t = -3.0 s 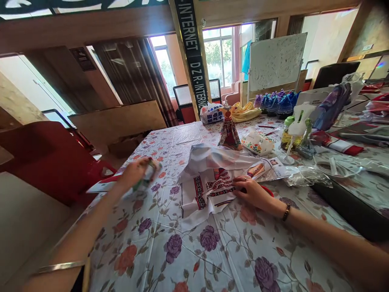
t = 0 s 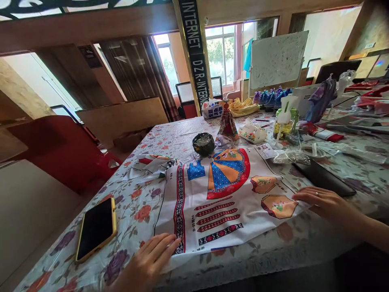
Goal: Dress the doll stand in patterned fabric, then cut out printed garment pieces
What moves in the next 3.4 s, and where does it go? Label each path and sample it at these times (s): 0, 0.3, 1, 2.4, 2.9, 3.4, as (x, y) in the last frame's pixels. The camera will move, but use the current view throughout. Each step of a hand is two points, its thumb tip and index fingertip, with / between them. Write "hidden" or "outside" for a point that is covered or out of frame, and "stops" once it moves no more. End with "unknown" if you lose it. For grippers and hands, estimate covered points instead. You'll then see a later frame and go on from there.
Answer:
white fabric printed with blue-orange dress and red bands: (222, 199) (224, 203) (225, 208) stops
left hand: (157, 254)/(181, 242) (162, 271)/(181, 253) outside/(181, 279) (171, 263)/(177, 240) (170, 263)/(177, 241) (168, 263)/(171, 240)

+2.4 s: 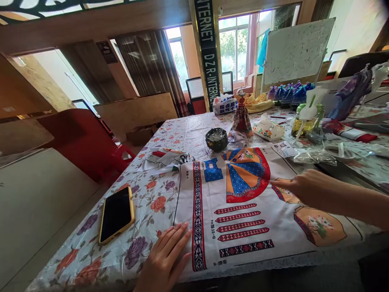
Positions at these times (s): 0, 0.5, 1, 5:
white fabric printed with blue-orange dress and red bands: (242, 205) (242, 205) (242, 205) (236, 195)
left hand: (187, 252)/(192, 231) (185, 252)/(193, 232) (183, 252)/(187, 230) (208, 167)/(206, 164)
right hand: (301, 194)/(275, 192) (265, 223)/(265, 231) unknown

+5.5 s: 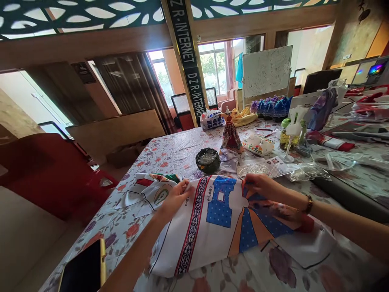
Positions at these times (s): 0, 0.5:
white fabric printed with blue-orange dress and red bands: (234, 223) (237, 205)
left hand: (196, 186)/(197, 187) (200, 173)/(202, 158)

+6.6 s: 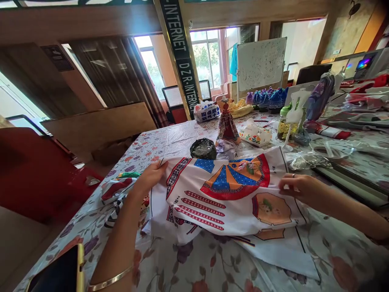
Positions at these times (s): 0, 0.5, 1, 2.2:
white fabric printed with blue-orange dress and red bands: (225, 199) (186, 196) (177, 203) (183, 202)
red-handled scissors: hidden (263, 184) hidden (267, 191)
left hand: (174, 162)/(174, 166) (132, 164)/(128, 173) (147, 178)/(142, 174) (197, 240)/(182, 248)
right hand: (280, 191)/(284, 195) (244, 160)/(242, 159) unknown

